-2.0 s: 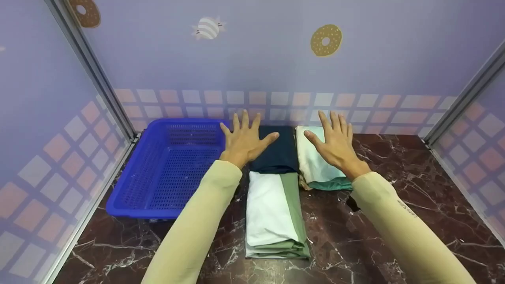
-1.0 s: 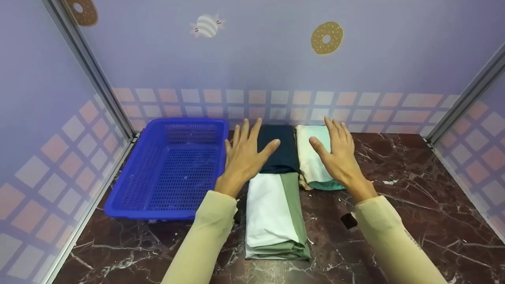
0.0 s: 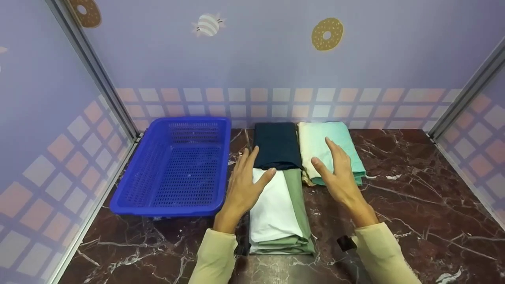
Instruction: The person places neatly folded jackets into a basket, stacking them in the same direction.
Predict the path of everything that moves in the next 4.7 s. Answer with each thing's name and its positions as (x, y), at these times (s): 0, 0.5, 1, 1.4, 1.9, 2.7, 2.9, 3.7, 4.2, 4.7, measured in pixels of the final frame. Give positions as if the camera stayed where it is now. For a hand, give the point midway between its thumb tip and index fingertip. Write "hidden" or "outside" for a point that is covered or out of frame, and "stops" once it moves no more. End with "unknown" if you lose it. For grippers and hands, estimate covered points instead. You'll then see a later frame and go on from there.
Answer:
left hand: (262, 154) (262, 162) (258, 168) (256, 171) (253, 177) (256, 183) (255, 185) (260, 189) (261, 189) (262, 183)
right hand: (318, 145) (316, 155) (311, 164) (308, 170) (299, 179) (295, 186) (294, 187) (292, 189) (292, 189) (296, 184)

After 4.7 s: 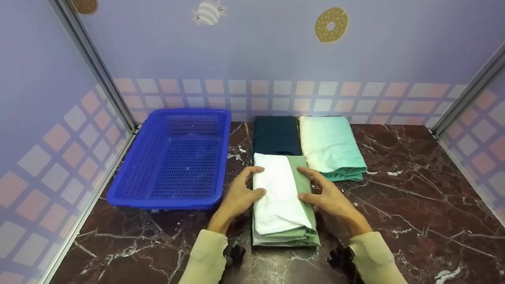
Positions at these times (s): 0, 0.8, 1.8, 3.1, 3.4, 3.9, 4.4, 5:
white and green folded jacket: (284, 199) (279, 188) (247, 152) (195, 142) (189, 144) (184, 150) (179, 156) (178, 159)
left hand: (261, 177) (259, 167) (226, 130) (176, 119) (170, 120) (165, 127) (162, 136) (163, 144)
right hand: (296, 178) (296, 169) (268, 132) (217, 123) (211, 127) (205, 134) (197, 143) (195, 151)

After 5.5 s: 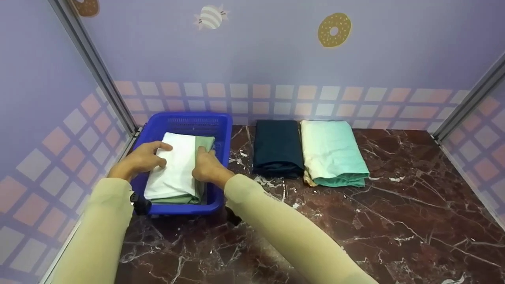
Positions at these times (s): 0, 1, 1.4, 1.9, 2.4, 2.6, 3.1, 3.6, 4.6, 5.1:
left hand: (166, 155) (168, 159) (170, 152) (186, 138) (199, 131) (206, 129) (231, 129) (263, 138) (265, 147) (263, 153)
right hand: (197, 159) (194, 163) (193, 157) (205, 141) (221, 134) (229, 132) (251, 130) (278, 128) (295, 144) (289, 151)

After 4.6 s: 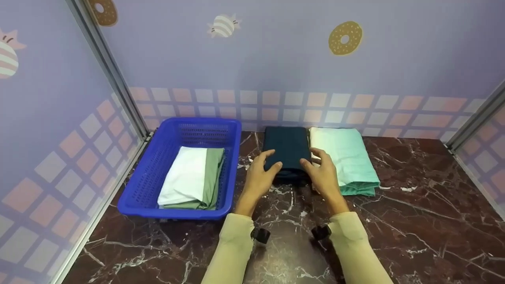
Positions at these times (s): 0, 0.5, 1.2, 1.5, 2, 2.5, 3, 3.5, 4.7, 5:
dark navy folded jacket: (286, 153) (285, 154) (283, 161) (281, 166) (280, 171) (280, 175) (280, 176) (281, 180) (285, 178) (288, 174)
left hand: (274, 153) (271, 160) (265, 162) (261, 163) (260, 164) (260, 165) (260, 166) (261, 169) (263, 165) (265, 162)
right hand: (304, 151) (298, 158) (302, 161) (301, 164) (298, 165) (295, 164) (295, 166) (293, 167) (298, 162) (302, 158)

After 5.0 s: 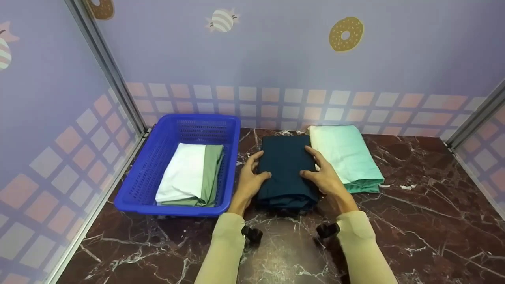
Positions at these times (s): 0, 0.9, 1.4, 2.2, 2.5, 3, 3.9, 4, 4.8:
dark navy folded jacket: (287, 171) (293, 165) (294, 162) (293, 160) (289, 160) (276, 154) (246, 147) (242, 147) (213, 148)
left hand: (264, 159) (269, 152) (269, 151) (267, 149) (263, 149) (251, 141) (220, 131) (217, 131) (189, 131)
right hand: (301, 156) (307, 149) (308, 147) (308, 146) (304, 146) (293, 139) (265, 132) (262, 132) (235, 135)

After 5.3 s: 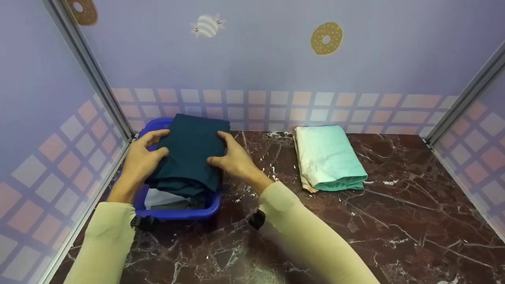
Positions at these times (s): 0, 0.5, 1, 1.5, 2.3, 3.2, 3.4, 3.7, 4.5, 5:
dark navy folded jacket: (189, 155) (180, 161) (174, 165) (171, 170) (168, 174) stops
left hand: (165, 138) (157, 146) (150, 150) (150, 156) (152, 162) (158, 153) (160, 145) (170, 139) (197, 135) (217, 138)
right hand: (212, 142) (203, 147) (195, 151) (192, 156) (190, 166) (190, 160) (193, 154) (202, 146) (229, 143) (250, 145)

